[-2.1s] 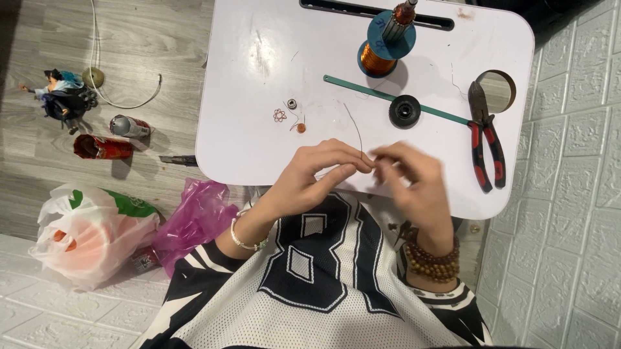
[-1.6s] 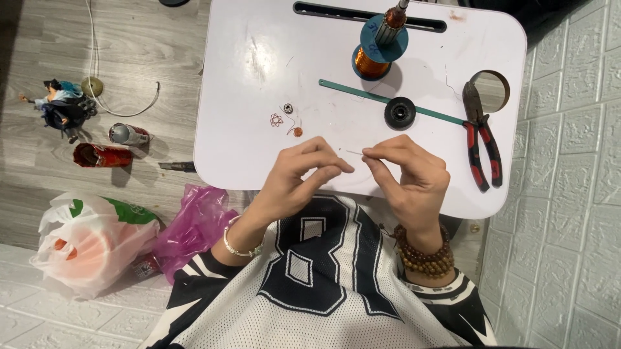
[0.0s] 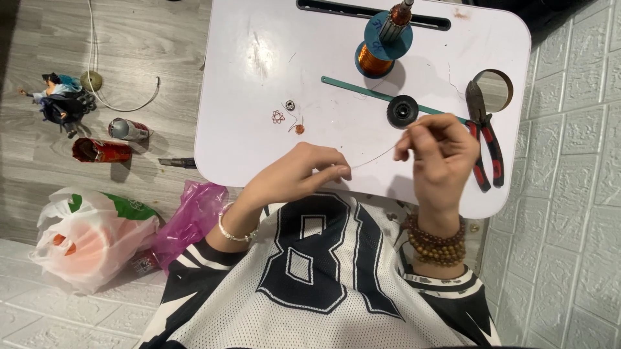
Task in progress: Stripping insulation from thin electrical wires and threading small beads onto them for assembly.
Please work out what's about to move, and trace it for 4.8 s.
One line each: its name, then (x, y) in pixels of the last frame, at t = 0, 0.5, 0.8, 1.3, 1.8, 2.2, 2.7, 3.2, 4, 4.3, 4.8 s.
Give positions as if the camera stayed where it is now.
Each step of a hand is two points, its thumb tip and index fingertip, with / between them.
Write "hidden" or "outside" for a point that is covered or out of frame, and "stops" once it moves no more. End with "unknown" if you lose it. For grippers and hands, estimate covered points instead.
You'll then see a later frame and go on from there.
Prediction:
thin copper wire: (374, 159) (388, 155) (381, 154) (381, 148) (380, 143) (380, 119) (368, 108) (368, 112) outside outside outside
left hand: (345, 169)/(349, 179) (320, 163)/(324, 167) (306, 163)/(310, 169) (293, 163)/(295, 167) (284, 156)/(286, 160) (276, 122)/(280, 131) (260, 103)/(268, 113) (262, 110)/(267, 118) outside outside outside
right hand: (418, 126)/(412, 127) (506, 126)/(502, 125) (535, 132)/(532, 133) (549, 138)/(544, 139) (545, 137)/(542, 137) (529, 121)/(526, 121) (501, 113)/(497, 116) (495, 110)/(491, 116) outside/(602, 3) outside outside

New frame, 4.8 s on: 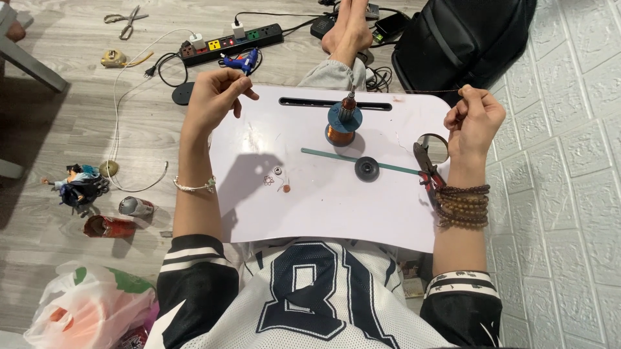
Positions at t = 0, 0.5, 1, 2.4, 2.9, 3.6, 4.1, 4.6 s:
left hand: (248, 79)/(251, 83) (248, 77)/(251, 82) (251, 80)/(251, 85) (253, 86)/(251, 94) (251, 85)/(253, 93) (257, 99)/(256, 106) (268, 113)/(269, 118) (258, 97)/(260, 102)
right hand: (468, 86)/(465, 93) (468, 84)/(464, 92) (470, 83)/(464, 90) (466, 90)/(461, 97) (464, 94)/(460, 100) (451, 102)/(448, 109) (434, 110)/(432, 115) (434, 110)/(432, 115)

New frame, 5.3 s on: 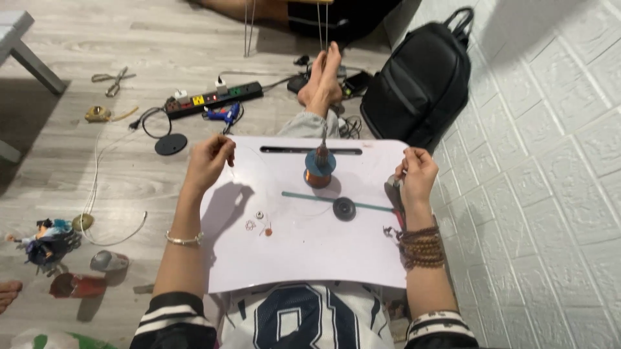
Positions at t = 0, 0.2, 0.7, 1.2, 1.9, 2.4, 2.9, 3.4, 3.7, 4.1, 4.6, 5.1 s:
thin copper wire: (315, 179) (306, 184) (295, 210) (288, 215) (296, 220) (302, 223) (300, 217) (299, 227) (292, 222) (297, 215) (290, 212) (263, 230)
left hand: (232, 144)/(235, 149) (242, 149)/(245, 154) (281, 207)/(284, 205) (241, 199)/(244, 197) (252, 209)/(257, 214) (288, 225)/(297, 222) (258, 210)/(263, 210) (292, 229)/(289, 233) (259, 219)/(257, 230) (292, 234)/(284, 198) (262, 204)/(260, 204) (185, 201)/(183, 204)
right hand: (409, 150)/(406, 153) (407, 148)/(400, 148) (304, 210)/(298, 218) (334, 215)/(324, 220) (339, 218)/(329, 222) (320, 222)/(311, 226) (337, 211)/(329, 216) (313, 225)/(306, 229) (322, 223)/(313, 224) (314, 212)/(308, 219) (311, 214)/(308, 186) (332, 234)/(327, 217)

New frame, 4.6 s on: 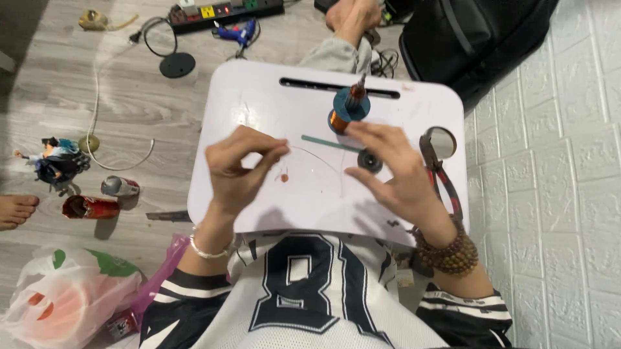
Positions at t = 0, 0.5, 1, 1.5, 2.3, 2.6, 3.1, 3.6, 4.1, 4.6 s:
thin copper wire: (320, 158) (284, 172) (263, 168) (300, 172) (311, 170) (315, 168) stops
left hand: (288, 146)/(286, 145) (198, 133)/(196, 136) (179, 141)/(180, 144) (217, 147)/(218, 148) (225, 145)/(227, 146) stops
right hand: (345, 163)/(345, 129) (359, 183)/(355, 164) (344, 192)/(341, 192) (383, 196)/(381, 200) (394, 197)/(388, 204) (401, 197)/(394, 198) (404, 195)/(396, 198) (407, 193)/(398, 192) (409, 192)/(401, 192) (411, 190)/(404, 189)

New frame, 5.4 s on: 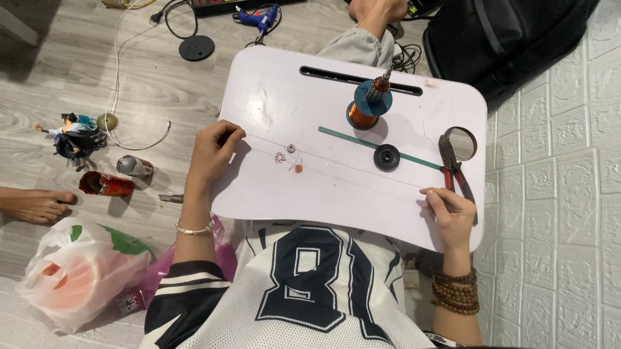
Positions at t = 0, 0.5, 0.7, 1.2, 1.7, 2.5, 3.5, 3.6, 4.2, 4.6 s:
thin copper wire: (331, 161) (334, 151) (333, 155) (330, 170) (353, 147) (343, 147) (323, 113) (324, 108) (315, 110) (308, 107)
green hacksaw blade: (380, 148) (380, 148) (380, 148) (380, 148) (380, 148) (380, 148) (388, 137) stops
left hand: (242, 131)/(243, 137) (243, 128)/(243, 132) (243, 129)/(241, 133) (315, 154)/(310, 146) (334, 163)/(339, 149) (308, 136)/(309, 133) (298, 125)/(301, 124) (296, 125)/(299, 124) (290, 123)/(291, 123) (279, 126)/(280, 125)
right hand: (429, 190)/(422, 192) (429, 188)/(421, 189) (428, 188)/(420, 189) (418, 187)/(411, 189) (420, 187)/(411, 188) (407, 174)/(415, 146) (373, 145)/(374, 145) (377, 148)/(376, 149) (351, 163)/(354, 161) (327, 133)/(333, 136)

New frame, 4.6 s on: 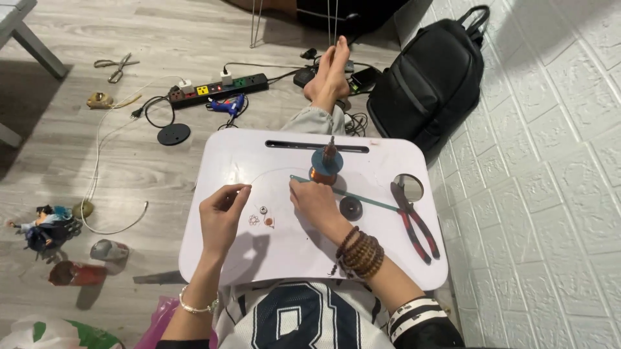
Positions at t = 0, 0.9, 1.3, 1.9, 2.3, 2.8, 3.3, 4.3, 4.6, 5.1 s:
thin copper wire: (274, 171) (296, 242) (311, 252) (297, 243) (326, 274) (312, 254) (287, 225) (243, 186) hidden hidden
small flat white box: hidden hidden hidden hidden hidden hidden hidden (366, 283) (207, 170) outside
left hand: (249, 188)/(250, 188) (290, 245)/(293, 244) (279, 253)/(280, 256) (261, 245)/(265, 244) (313, 273)/(321, 266) (252, 257)/(260, 252) (216, 230)/(219, 222) (213, 211)/(214, 206) (220, 203)/(221, 197) (217, 191)/(226, 194)
right hand: (293, 191)/(298, 193) (310, 249)/(308, 258) (338, 254)/(344, 270) (400, 265)/(391, 258) (331, 279)/(325, 285) (388, 284)/(381, 288) (412, 325)/(425, 328) (385, 326)/(346, 242) (233, 214)/(186, 127) outside

